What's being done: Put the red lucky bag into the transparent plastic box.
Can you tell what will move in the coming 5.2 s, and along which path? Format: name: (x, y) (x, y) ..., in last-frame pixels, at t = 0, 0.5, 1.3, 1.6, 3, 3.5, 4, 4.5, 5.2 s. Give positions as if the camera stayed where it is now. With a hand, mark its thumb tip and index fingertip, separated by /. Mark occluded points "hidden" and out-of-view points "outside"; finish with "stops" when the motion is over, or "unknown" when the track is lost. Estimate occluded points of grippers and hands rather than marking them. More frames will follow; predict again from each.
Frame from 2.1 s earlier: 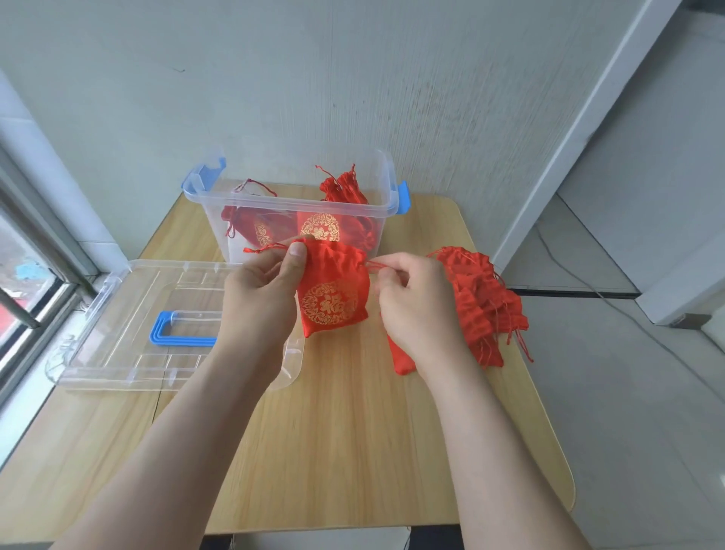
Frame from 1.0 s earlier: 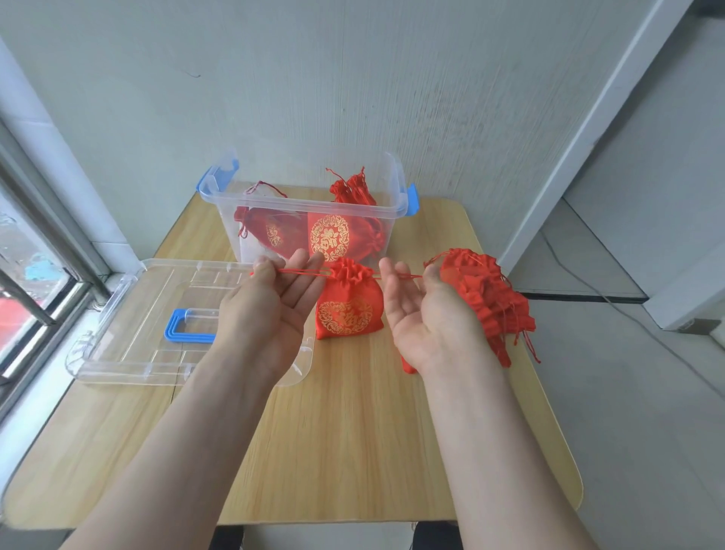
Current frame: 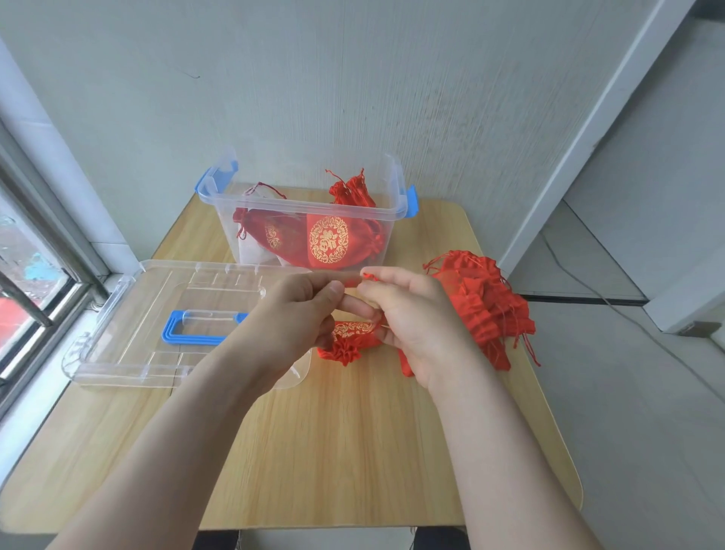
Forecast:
red drawstring lucky bag with gold emblem: (349, 339) (358, 332) (363, 337) (358, 332) (351, 309) (350, 328) (352, 323) (352, 340) (349, 332)
left hand: (336, 284)/(362, 281) (344, 292)/(350, 307) (356, 316)/(359, 334) (356, 301)/(355, 326) (330, 304)/(358, 296) (313, 283)/(323, 308) (306, 262)/(300, 289) (338, 328)/(344, 333) (351, 342)/(313, 367)
right hand: (357, 280)/(357, 273) (369, 277)/(357, 283) (358, 277)/(360, 255) (364, 271)/(369, 254) (356, 288)/(349, 297) (361, 292)/(358, 297) (390, 326)/(375, 331) (376, 340)/(362, 356) (363, 334)/(384, 345)

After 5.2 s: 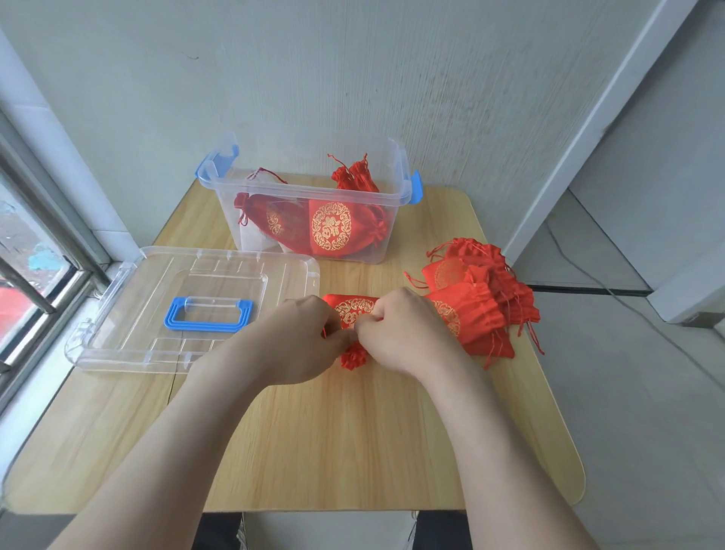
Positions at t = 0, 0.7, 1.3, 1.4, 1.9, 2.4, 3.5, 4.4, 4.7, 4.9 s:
red drawstring lucky bag with gold emblem: (352, 319) (349, 311) (350, 319) (354, 315) (355, 323) (371, 320) (346, 302) (344, 313) (348, 313) (359, 307)
left hand: (354, 329)/(317, 353) (348, 272)/(321, 312) (341, 263)/(338, 296) (338, 268)/(342, 299) (346, 280)/(345, 301) (366, 309)/(370, 315) (338, 298)/(344, 314) (343, 305)/(332, 295) (335, 302)/(352, 292) (346, 293)/(355, 284)
right hand: (367, 321)/(388, 332) (361, 296)/(387, 319) (361, 289)/(360, 284) (357, 278)/(348, 289) (352, 293)/(354, 313) (371, 289)/(389, 309) (359, 300)/(353, 283) (359, 298)/(342, 298) (366, 306)/(355, 312) (368, 306)/(364, 305)

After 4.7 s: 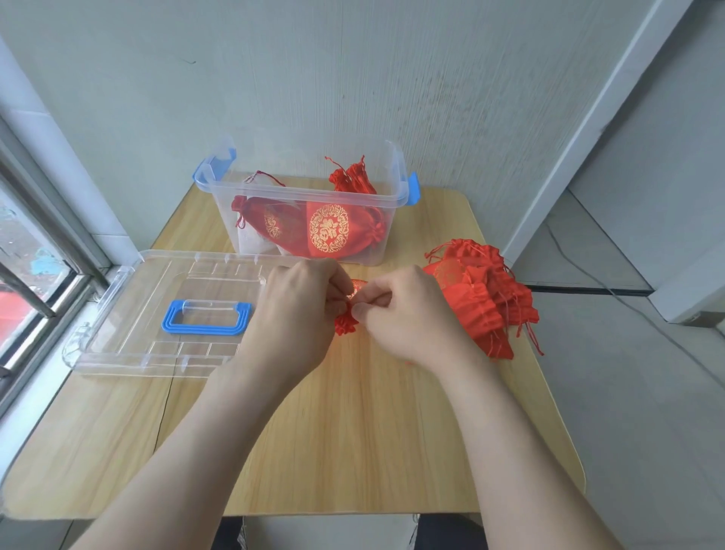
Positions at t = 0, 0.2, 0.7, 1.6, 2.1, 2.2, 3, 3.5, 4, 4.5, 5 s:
red drawstring lucky bag with gold emblem: (346, 315) (355, 308) (361, 303) (355, 309) (339, 302) (339, 301) (340, 300) (347, 314) (341, 301) stops
left hand: (332, 304)/(349, 294) (343, 294)/(352, 285) (349, 296)/(360, 290) (330, 289)/(336, 313) (364, 313)/(353, 303) (362, 309)/(352, 301) (340, 297)/(345, 300) (338, 301)/(343, 301) (298, 281)/(330, 282) (324, 269)/(317, 301) (333, 283)/(316, 307)
right hand: (363, 308)/(352, 313) (365, 308)/(361, 306) (364, 303)/(362, 300) (372, 298)/(366, 301) (362, 301)/(355, 301) (364, 302)/(356, 301) (353, 311)/(351, 310) (352, 309)/(347, 313) (354, 304)/(354, 307) (348, 313)/(345, 295) (359, 312)/(363, 327)

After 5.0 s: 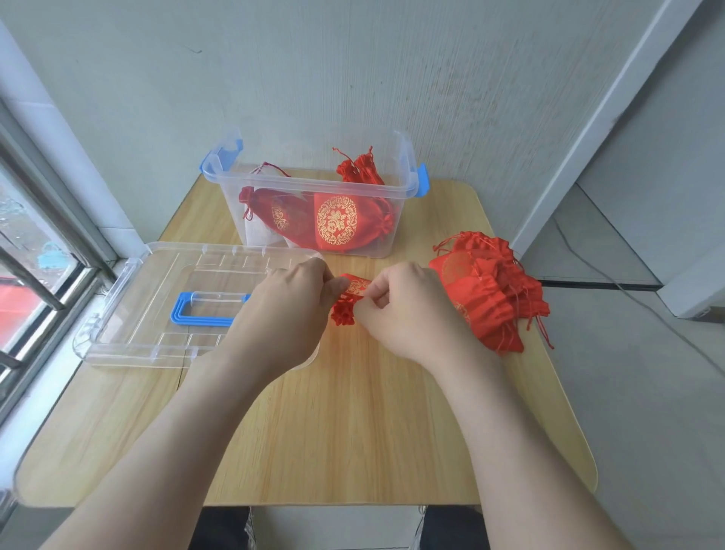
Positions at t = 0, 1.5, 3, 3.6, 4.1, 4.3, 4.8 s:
red drawstring lucky bag with gold emblem: (349, 298) (349, 291) (284, 177) stops
red drawstring lucky bag with gold emblem: (476, 305) (476, 305) (476, 305) (457, 309) (417, 329) (403, 305) (370, 287)
left hand: (343, 274)/(325, 299) (324, 261)/(327, 272) (308, 283)/(312, 294) (355, 303)/(364, 292) (377, 319)/(390, 320) (373, 303)/(378, 284) (363, 240)/(372, 256)
right hand: (369, 304)/(372, 319) (371, 252)/(368, 241) (319, 156)/(318, 136) (430, 294)/(428, 271) (448, 295)/(452, 249) (424, 273)/(420, 221) (391, 243)/(401, 205)

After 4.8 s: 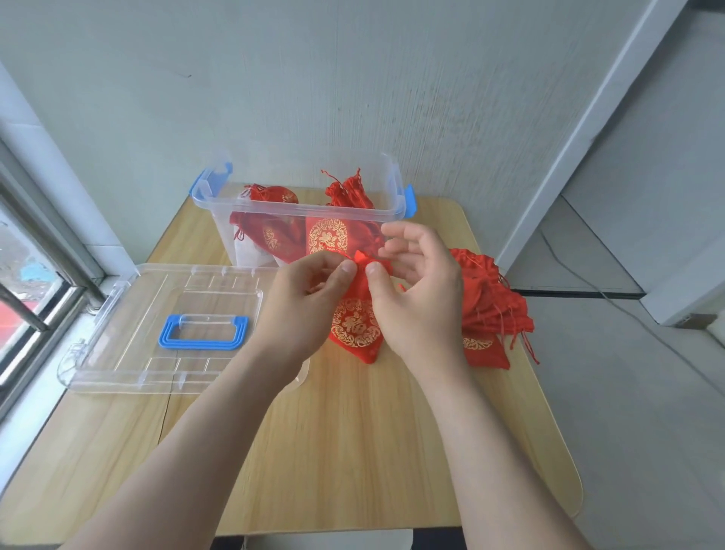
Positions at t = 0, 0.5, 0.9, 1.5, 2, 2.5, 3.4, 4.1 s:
red drawstring lucky bag with gold emblem: (357, 311) (361, 296) (358, 282) (358, 286) (357, 284) (354, 285) (347, 317) (342, 344)
left hand: (350, 264)/(359, 279) (342, 256)/(344, 269) (303, 238)/(322, 250) (281, 242)/(313, 244) (281, 240)/(312, 241) (277, 244)/(307, 238) (280, 243)/(313, 251) (339, 301)/(348, 296)
right hand: (378, 266)/(386, 231) (395, 271)/(382, 263) (390, 265)/(390, 255) (408, 271)/(399, 254) (427, 273)/(438, 241) (418, 270)/(441, 258) (388, 282)/(361, 265) (348, 289)/(339, 304)

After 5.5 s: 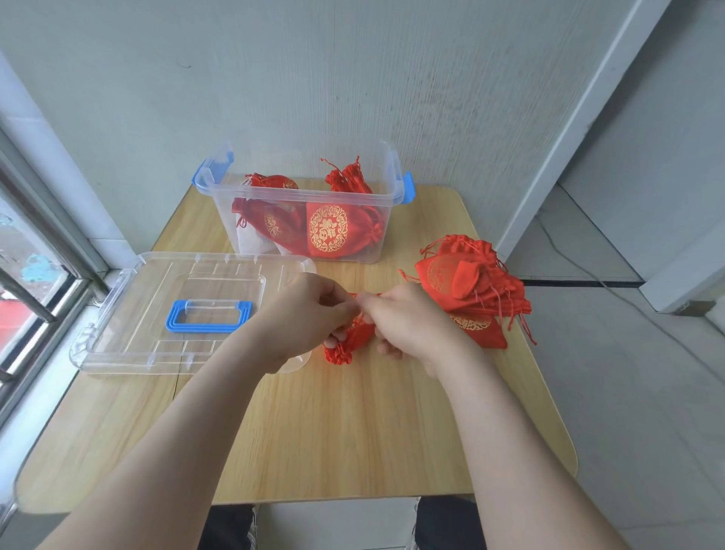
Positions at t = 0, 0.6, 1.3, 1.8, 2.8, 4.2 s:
red drawstring lucky bag with gold emblem: (352, 336) (355, 327) (344, 328) (355, 299) (355, 303) (355, 295)
left hand: (350, 306)/(348, 320) (352, 312)/(348, 326) (339, 315)/(345, 324) (333, 307)/(334, 303) (323, 286)/(313, 316) (340, 313)/(335, 314)
right hand: (362, 295)/(368, 324) (365, 257)/(354, 262) (349, 307)/(333, 302) (355, 302)/(348, 306) (364, 294)/(361, 296) (367, 324)/(361, 317)

